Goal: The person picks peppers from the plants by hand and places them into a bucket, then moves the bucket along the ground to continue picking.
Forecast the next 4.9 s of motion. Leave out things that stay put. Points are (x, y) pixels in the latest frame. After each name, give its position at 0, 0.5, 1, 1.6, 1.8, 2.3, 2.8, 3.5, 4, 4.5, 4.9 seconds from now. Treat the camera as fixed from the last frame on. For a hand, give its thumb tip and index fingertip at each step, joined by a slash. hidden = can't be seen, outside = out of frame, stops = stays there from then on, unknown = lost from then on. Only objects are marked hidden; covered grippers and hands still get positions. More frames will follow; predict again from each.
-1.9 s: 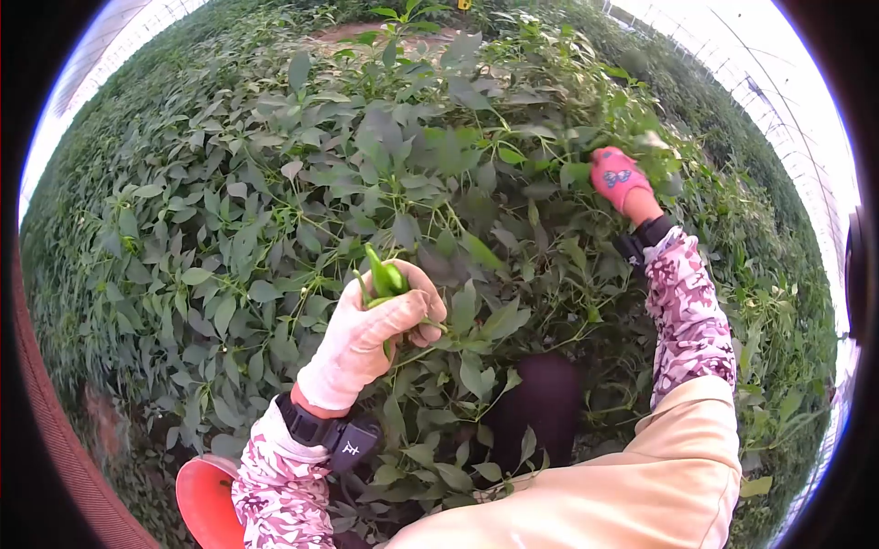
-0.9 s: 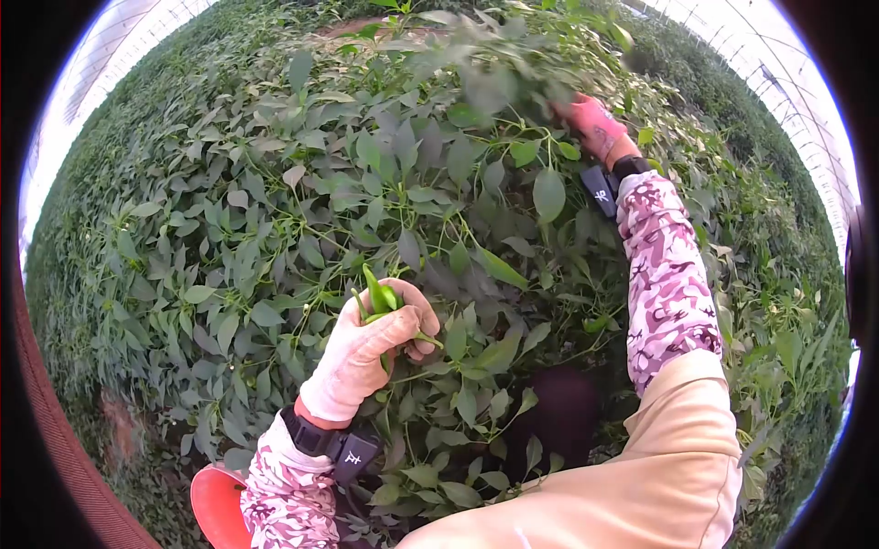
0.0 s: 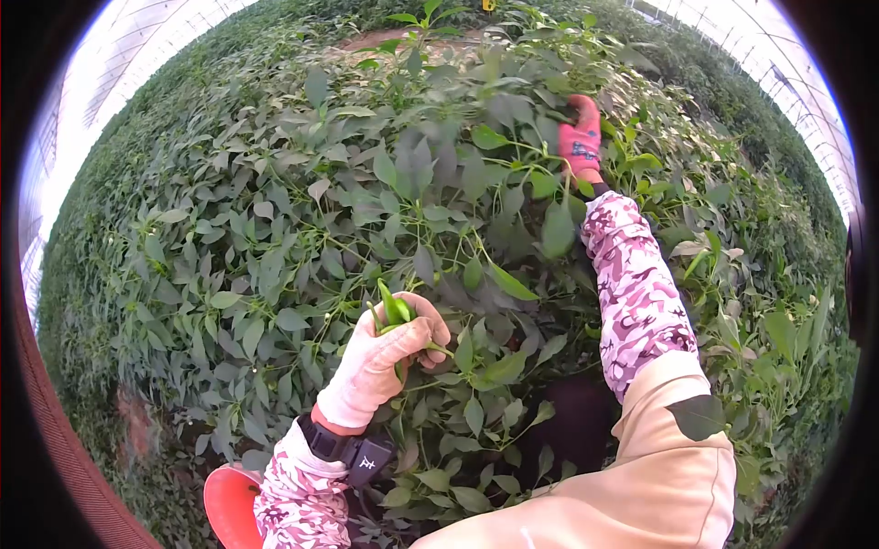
bunch of green peppers: (394, 310) (392, 310) (387, 315) (355, 368) (274, 471) (259, 534) hidden hidden hidden hidden hidden
left hand: (424, 323)/(429, 317) (423, 325)/(428, 319) (416, 330)/(422, 325) (394, 392)/(411, 358) (318, 500)/(326, 472) (236, 548)/(202, 525) (236, 486)/(214, 443) (581, 220)/(585, 200) (525, 133)/(517, 126) (513, 135)/(524, 125) (544, 146)/(542, 151)
right hand: (568, 113)/(573, 92) (552, 111)/(563, 98) (595, 91)/(598, 86) (484, 291)/(454, 209) (358, 493)/(277, 461) (662, 87)/(632, 81) (575, 166)/(577, 162) (578, 114)/(597, 105) (539, 104)/(545, 97) (537, 134)/(530, 114) (547, 105)/(547, 93)

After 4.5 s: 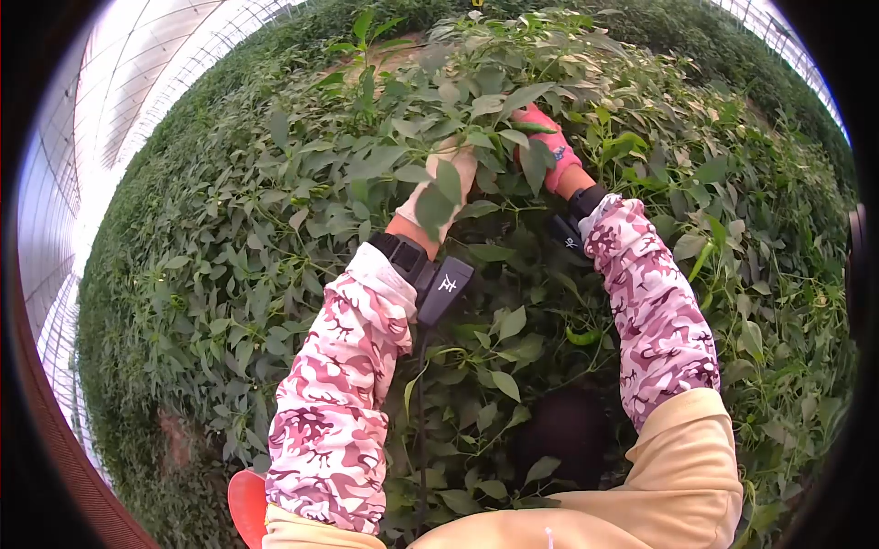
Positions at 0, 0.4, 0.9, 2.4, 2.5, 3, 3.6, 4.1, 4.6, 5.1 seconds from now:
left hand: (466, 143)/(478, 128) (493, 150)/(496, 156) (476, 112)/(487, 117) outside/(218, 538) outside/(214, 542) outside/(309, 531) (560, 369)/(555, 350) (620, 315)/(604, 289) (673, 386)/(690, 350) (652, 427)/(655, 413)
right hand: (507, 133)/(497, 113) (506, 100)/(508, 86) (512, 136)/(497, 112) (597, 102)/(587, 91) (633, 86)/(611, 92) (573, 252)/(564, 239) (678, 250)/(668, 237) (658, 321)/(643, 292) (846, 208)/(809, 177) (536, 261)/(537, 209)

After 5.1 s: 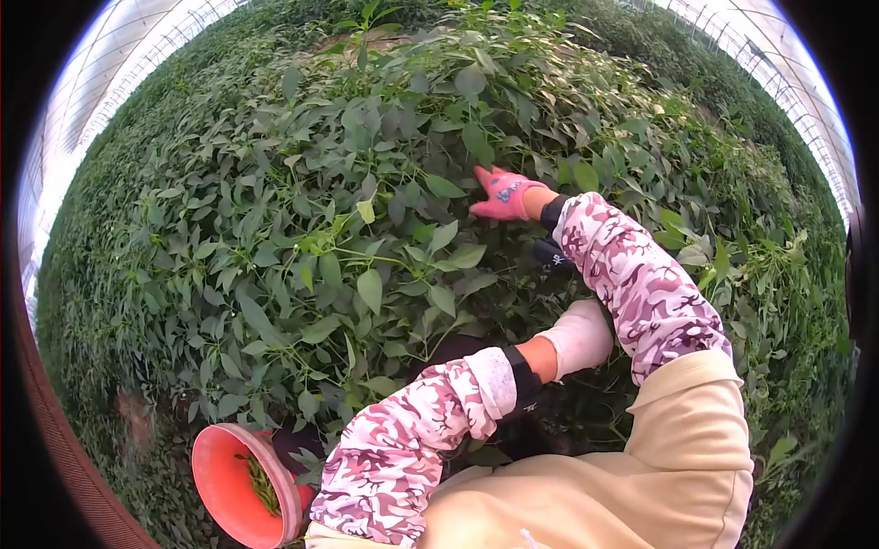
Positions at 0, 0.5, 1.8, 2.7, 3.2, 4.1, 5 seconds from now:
left hand: (592, 354)/(593, 343) (571, 306)/(587, 283) (424, 269)/(414, 238) (531, 138)/(559, 104) (508, 140)/(518, 130) (413, 157)/(420, 150) (425, 156)/(425, 145)
right hand: (480, 210)/(482, 169) (596, 208)/(580, 162) (604, 152)/(620, 138) (526, 175)/(525, 150) (499, 246)/(495, 233) (585, 144)/(584, 151) (614, 148)/(616, 145)

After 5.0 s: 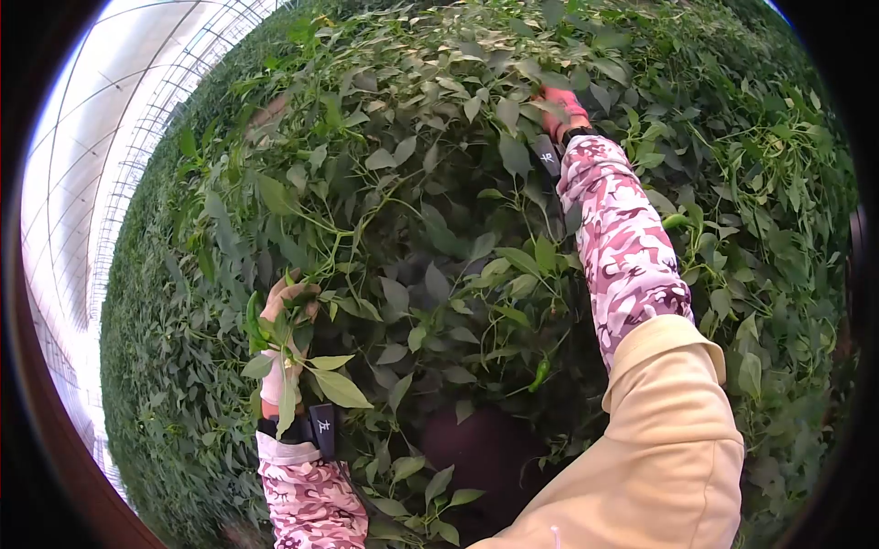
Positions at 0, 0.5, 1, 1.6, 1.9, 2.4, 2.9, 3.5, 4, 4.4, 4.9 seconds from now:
left hand: (291, 294)/(292, 274) (309, 313)/(309, 293) (306, 314)/(318, 298) (321, 312)/(332, 293) (343, 353)/(337, 307) outside outside outside outside outside outside
right hand: (528, 106)/(531, 99) (414, 99)/(420, 62) (405, 112)/(413, 94) (432, 137)/(440, 129) (325, 112)/(314, 112) (91, 471)/(84, 453) outside (286, 529)/(286, 517) (269, 527)/(267, 519) outside outside

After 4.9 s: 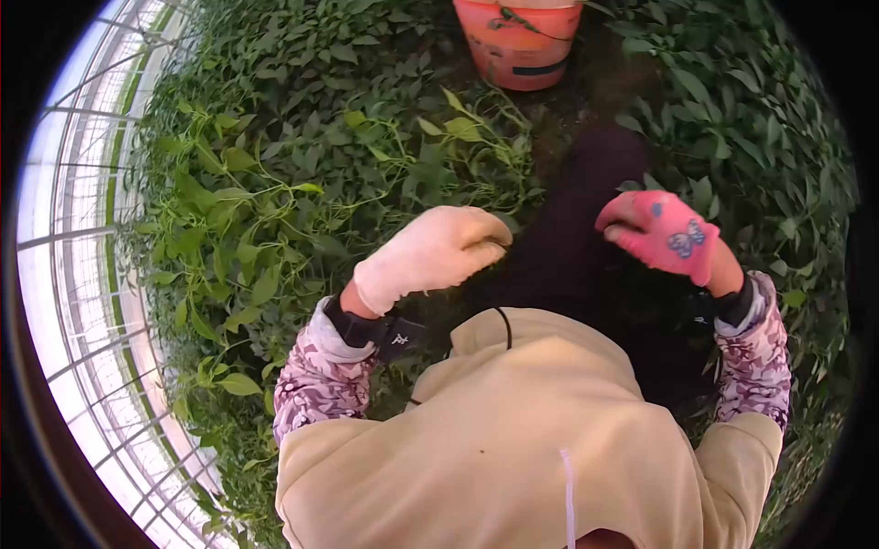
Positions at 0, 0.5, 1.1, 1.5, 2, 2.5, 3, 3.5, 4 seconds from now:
curved green pepper: hidden hidden hidden (595, 186) (623, 203) (665, 152) (656, 40) outside hidden
left hand: (493, 242)/(504, 234) (617, 94)/(616, 89) (617, 157)/(609, 154) (572, 204)/(558, 188) (653, 170)/(638, 181) (738, 133)/(730, 139) (790, 211)/(789, 198) unknown
right hand: (618, 237)/(607, 230) (616, 298)/(610, 290) (596, 216)/(595, 202) (620, 179)/(619, 175) (647, 184)/(644, 176) (795, 192)/(796, 185) (789, 238)/(792, 234) (770, 203)/(768, 193) (683, 179)/(688, 174)

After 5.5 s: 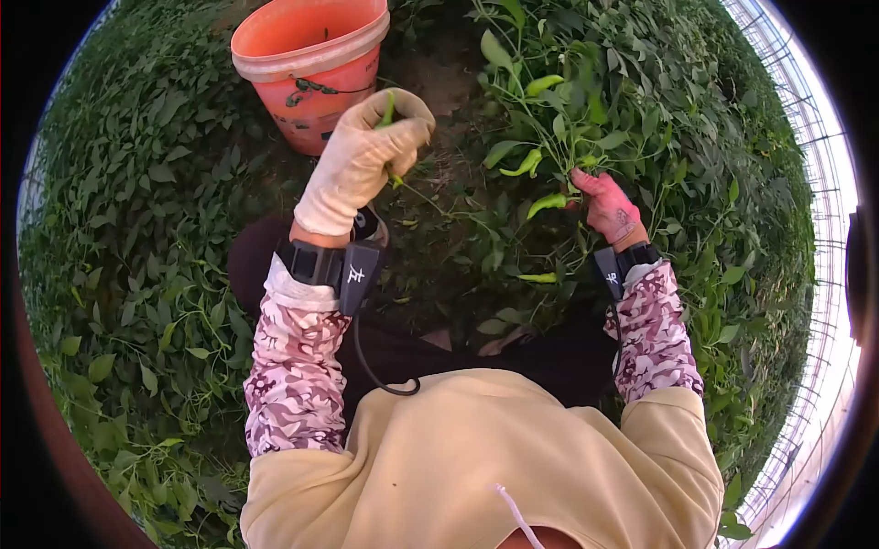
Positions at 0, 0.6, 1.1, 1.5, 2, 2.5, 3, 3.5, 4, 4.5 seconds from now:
light green pepper: (545, 205) (545, 205) (545, 205) (575, 202) hidden hidden hidden hidden hidden hidden
leafy pepper branch: (563, 144) (545, 180) (571, 157) (567, 152) (598, 134) (647, 142) (656, 156) (664, 143) (676, 152) (686, 155)
left hand: (429, 131)/(435, 129) (467, 211)/(456, 200) (432, 67)/(430, 61) (570, 221)/(543, 214) (380, 4)/outside (480, 154)/(475, 154) (550, 156)/(550, 156) (549, 130)/(552, 129) (567, 122)/(577, 112) (589, 143)/(588, 134)
right hand: (573, 168)/(563, 172) (571, 197)/(565, 189) (593, 180)/(579, 185) (576, 177)/(568, 175) (638, 172)/(617, 175) (663, 179)/(647, 174) (665, 191)/(651, 179) (667, 192)/(651, 179) (671, 189)/(653, 180) (685, 188)/(669, 173)

